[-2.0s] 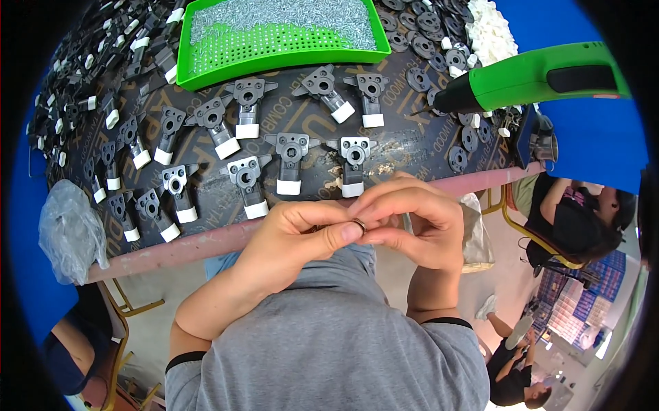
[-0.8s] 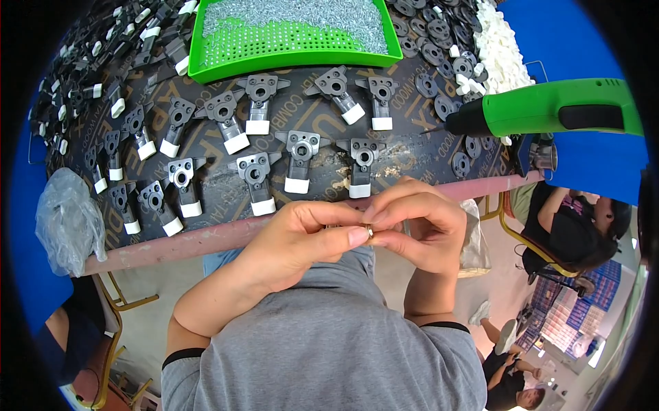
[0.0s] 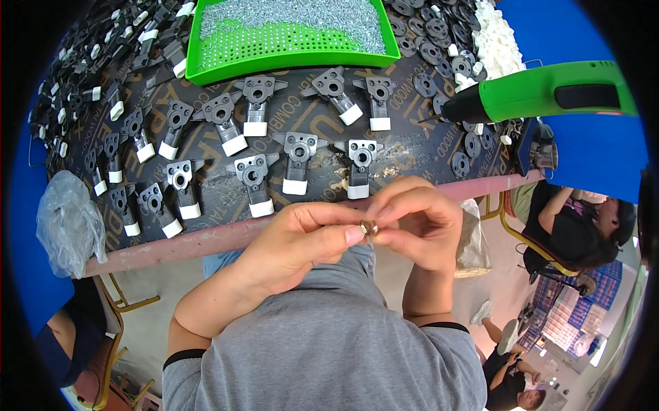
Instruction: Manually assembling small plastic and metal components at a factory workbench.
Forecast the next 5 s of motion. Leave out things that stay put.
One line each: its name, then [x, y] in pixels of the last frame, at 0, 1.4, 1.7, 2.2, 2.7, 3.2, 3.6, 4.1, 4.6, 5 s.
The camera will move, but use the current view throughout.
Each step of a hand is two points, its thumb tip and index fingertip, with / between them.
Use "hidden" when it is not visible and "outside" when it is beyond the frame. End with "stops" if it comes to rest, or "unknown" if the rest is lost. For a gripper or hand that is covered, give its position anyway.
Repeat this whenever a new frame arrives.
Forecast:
small metal bearing: [372, 228] [364, 160] stops
small metal bearing: hidden hidden hidden [299, 213] [310, 211] [312, 217] [331, 82] [334, 87] stops
small metal bearing: hidden hidden hidden hidden hidden hidden [310, 212] [310, 236] [329, 281] [322, 270]
left hand: [355, 233]/[378, 224] [296, 218]/[320, 202] [290, 212]/[317, 204] [288, 209]/[303, 204] [296, 214]/[316, 201] [303, 226]/[325, 214] [299, 217]/[328, 197] [304, 240]/[332, 220] [320, 273]/[343, 266] [307, 259]/[334, 259]
right hand: [369, 239]/[378, 218] [394, 82]/[393, 78] [390, 91]/[387, 79] [371, 120]/[366, 101] [313, 228]/[304, 194] [318, 232]/[310, 199] [342, 94]/[342, 74] [327, 254]/[321, 209] [339, 284]/[330, 263] [329, 271]/[326, 256]

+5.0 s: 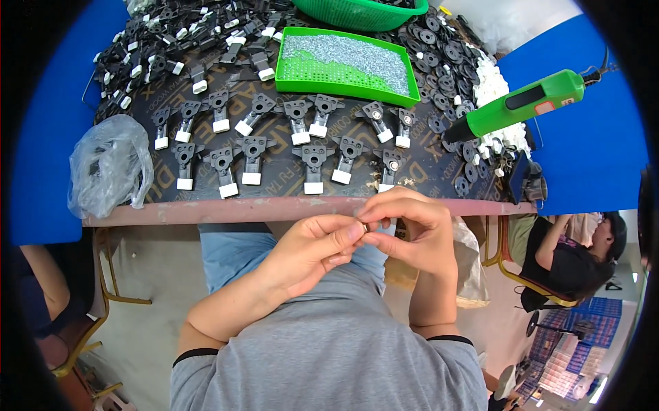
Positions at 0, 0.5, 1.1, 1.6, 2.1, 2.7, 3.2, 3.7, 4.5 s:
small metal bearing: [364, 227] [360, 219] [374, 212] [355, 181] [354, 143] [352, 147] stops
small metal bearing: hidden hidden hidden hidden hidden hidden [360, 197] [328, 101] [324, 106]
left hand: [351, 223]/[369, 230] [346, 216]/[367, 221] [361, 213]/[377, 213] [355, 197]/[368, 195] [356, 197]/[366, 200] [359, 206]/[371, 211] [355, 201]/[366, 202] [321, 196]/[333, 189] [332, 211]/[351, 197]
right hand: [366, 238]/[367, 218] [360, 233]/[360, 210] [371, 223]/[371, 200] [359, 186]/[360, 176] [362, 147]/[372, 138] [339, 169]/[345, 157] [359, 218]/[365, 191] [333, 104]/[338, 102] [361, 168]/[359, 151]

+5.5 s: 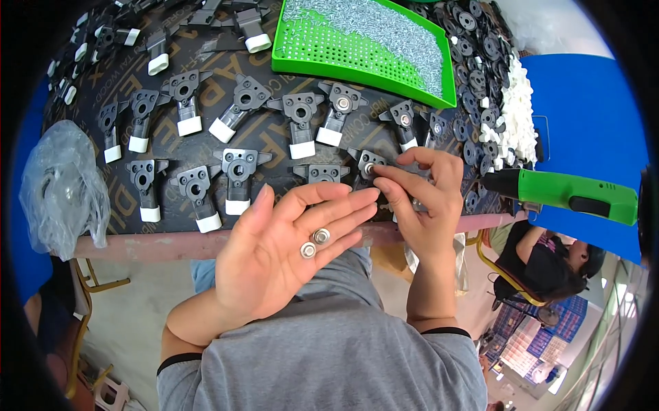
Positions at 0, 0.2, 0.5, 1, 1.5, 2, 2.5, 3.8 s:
small metal bearing: [321, 236] [325, 233] [324, 231] [318, 235] [324, 235] [339, 234] [340, 238] [323, 182]
small metal bearing: [308, 250] [311, 249] [308, 250] [296, 256] [297, 251] [287, 248] [286, 249] [242, 252]
left hand: [255, 177]/[349, 186] [248, 173]/[351, 172] [245, 178]/[348, 176] [241, 178]/[347, 177] [260, 179]/[342, 184] [325, 237]/[341, 216] [328, 243]/[333, 217] [221, 198]/[295, 191]
right hand: [383, 182]/[383, 167] [384, 196]/[390, 176] [333, 247]/[330, 217] [323, 250]/[331, 225] [325, 248]/[332, 226] [334, 247]/[346, 221] [335, 249]/[346, 226] [323, 107]/[327, 100]

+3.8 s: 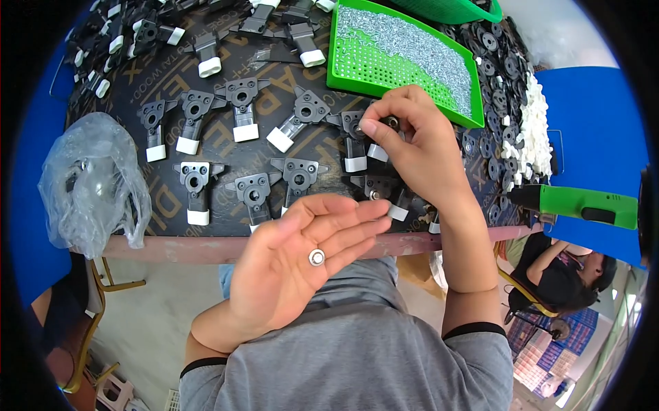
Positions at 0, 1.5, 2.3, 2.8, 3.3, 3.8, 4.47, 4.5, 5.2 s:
small metal bearing: [316, 257] [312, 264] [303, 208] [299, 178] stops
small metal bearing: hidden hidden hidden hidden hidden hidden [284, 232] [283, 232] [256, 92]
left hand: [287, 206]/[357, 202] [303, 211]/[367, 208] [183, 244]/[200, 167] [85, 160]/[85, 152] [96, 162]/[90, 157] [64, 177]/[61, 181] [277, 230]/[294, 212] [275, 231]/[293, 212] [258, 231]/[279, 206]
right hand: [371, 124]/[374, 118] [317, 115]/[319, 97] [322, 231]/[326, 216] [319, 175]/[312, 167] [336, 175]/[332, 165] [390, 190]/[397, 178] [294, 240]/[279, 215] [294, 240]/[279, 215] [271, 106]/[267, 87]

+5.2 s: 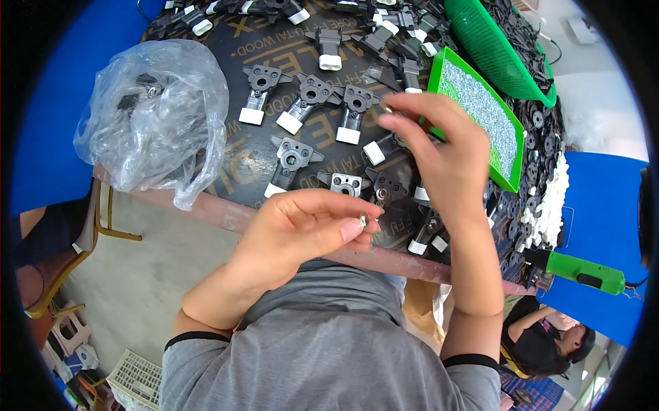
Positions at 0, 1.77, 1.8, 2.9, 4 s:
small metal bearing: [387, 110] hidden hidden [357, 103] [357, 103]
small metal bearing: [364, 221] [312, 90] [314, 91] [309, 93] [309, 93]
small metal bearing: hidden hidden hidden [309, 211] [261, 83]
left hand: [349, 225]/[368, 209] [167, 110]/[165, 97] [167, 107]/[164, 95] [305, 207]/[317, 204] [280, 192]/[293, 183]
right hand: [384, 124]/[387, 107] [312, 90]/[335, 88] [312, 89]/[336, 88] [319, 223]/[302, 183] [307, 197]/[306, 181]

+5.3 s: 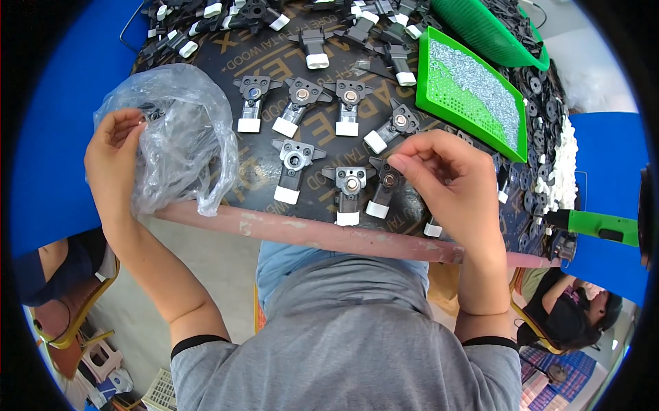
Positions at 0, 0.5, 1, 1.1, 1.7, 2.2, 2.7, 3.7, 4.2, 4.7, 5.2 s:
small metal bearing: hidden hidden hidden hidden [205, 146] [225, 155] [295, 161] [304, 157] [310, 154] stops
left hand: [138, 124]/[138, 117] [136, 125]/[134, 115] [122, 132]/[119, 118] [135, 132]/[129, 115] [210, 151]/[200, 125] [227, 165]/[213, 132] [132, 136]/[127, 117] [282, 191]/[278, 153] [409, 240]/[425, 231] [415, 237]/[435, 233] [419, 234]/[437, 227]
right hand: [398, 163]/[400, 157] [402, 173]/[406, 167] [387, 170]/[390, 162] [368, 169]/[369, 158] [205, 143]/[214, 145] [228, 159]/[220, 156] [305, 166]/[298, 152] [581, 241]/[580, 238] [529, 211]/[537, 208] [500, 80]/[491, 65] [514, 81]/[496, 72]

